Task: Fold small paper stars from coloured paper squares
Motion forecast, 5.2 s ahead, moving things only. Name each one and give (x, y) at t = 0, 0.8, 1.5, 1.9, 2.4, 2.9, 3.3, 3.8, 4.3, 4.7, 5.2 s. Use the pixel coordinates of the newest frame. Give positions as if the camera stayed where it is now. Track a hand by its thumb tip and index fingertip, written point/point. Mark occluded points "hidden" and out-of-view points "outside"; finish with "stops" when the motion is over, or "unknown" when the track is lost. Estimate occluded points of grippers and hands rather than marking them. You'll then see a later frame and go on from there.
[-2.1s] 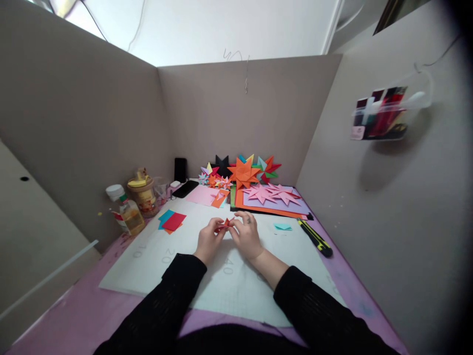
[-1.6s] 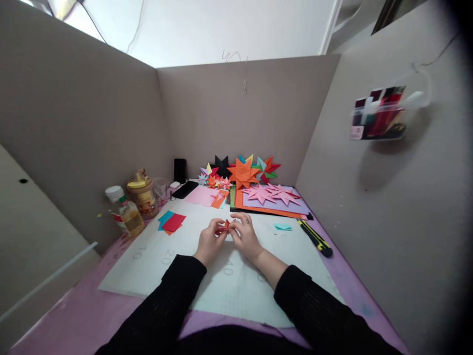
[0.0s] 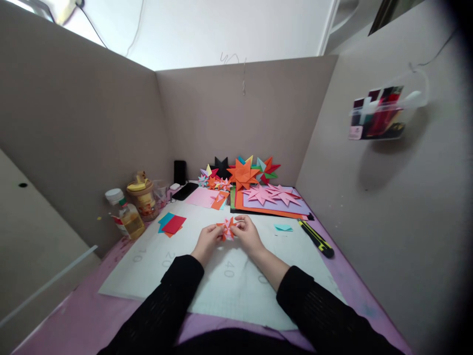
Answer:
left hand: (224, 226)/(223, 234) (226, 231)/(223, 225) (225, 231)/(223, 225) (226, 232)/(226, 228) (227, 232)/(225, 226) (225, 232)/(224, 225) (226, 231)/(223, 225) (228, 234)/(226, 226) (227, 227)/(222, 221) stops
right hand: (232, 226)/(236, 220) (232, 228)/(230, 227) (231, 230)/(229, 229) (233, 227)/(231, 231) (234, 227)/(231, 228) (232, 229)/(229, 230) (232, 230)/(228, 230) (233, 229)/(229, 231) (231, 227)/(232, 220) (233, 228)/(236, 220) (234, 229)/(231, 225)

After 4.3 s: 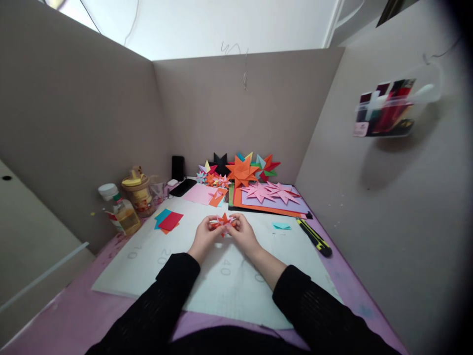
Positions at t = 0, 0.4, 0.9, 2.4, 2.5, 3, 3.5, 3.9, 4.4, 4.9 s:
right hand: (228, 225)/(230, 217) (231, 225)/(234, 217) (231, 226)/(229, 222) (230, 225)/(227, 226) (230, 225)/(227, 225) (232, 226)/(231, 222) (228, 227)/(224, 227) (230, 226)/(226, 227) (230, 224)/(230, 226) (228, 227)/(225, 227)

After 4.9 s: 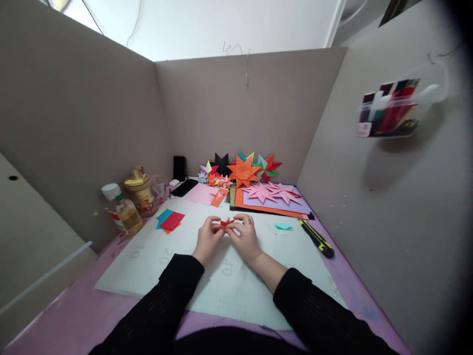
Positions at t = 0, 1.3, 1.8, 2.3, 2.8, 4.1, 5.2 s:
left hand: (224, 230)/(221, 221) (227, 231)/(223, 223) (227, 233)/(224, 223) (231, 230)/(224, 222) (226, 226)/(221, 218) (226, 231)/(227, 229) (226, 230)/(226, 227)
right hand: (230, 227)/(226, 228) (231, 227)/(228, 229) (230, 228)/(228, 229) (232, 225)/(236, 217) (231, 228)/(235, 217) (232, 229)/(226, 228) (233, 226)/(232, 228)

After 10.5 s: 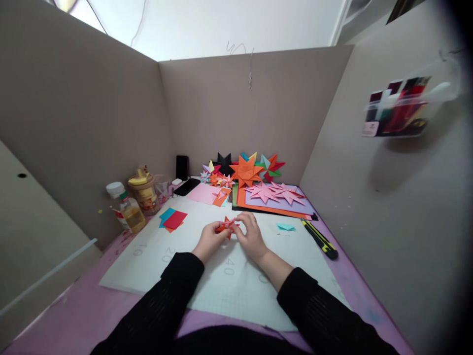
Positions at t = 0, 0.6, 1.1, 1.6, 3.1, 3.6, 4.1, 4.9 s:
right hand: (236, 226)/(235, 221) (235, 229)/(231, 229) (233, 229)/(231, 228) (232, 232)/(230, 231) (237, 225)/(232, 224) (234, 227)/(229, 224) stops

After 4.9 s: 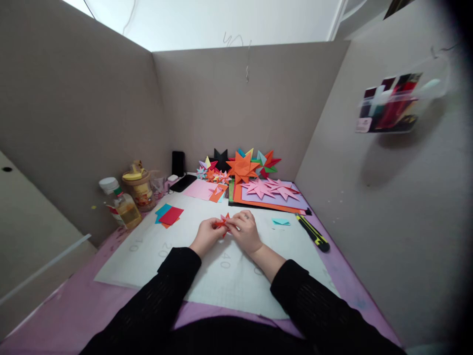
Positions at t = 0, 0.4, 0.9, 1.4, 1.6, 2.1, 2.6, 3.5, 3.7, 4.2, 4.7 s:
right hand: (229, 223)/(226, 222) (230, 225)/(225, 226) (229, 225)/(226, 226) (230, 223)/(228, 226) (229, 224)/(228, 225) (229, 221)/(233, 214) (230, 223)/(234, 213) (231, 223)/(227, 222) (230, 222)/(227, 224) (232, 224)/(226, 224) (232, 220)/(229, 219)

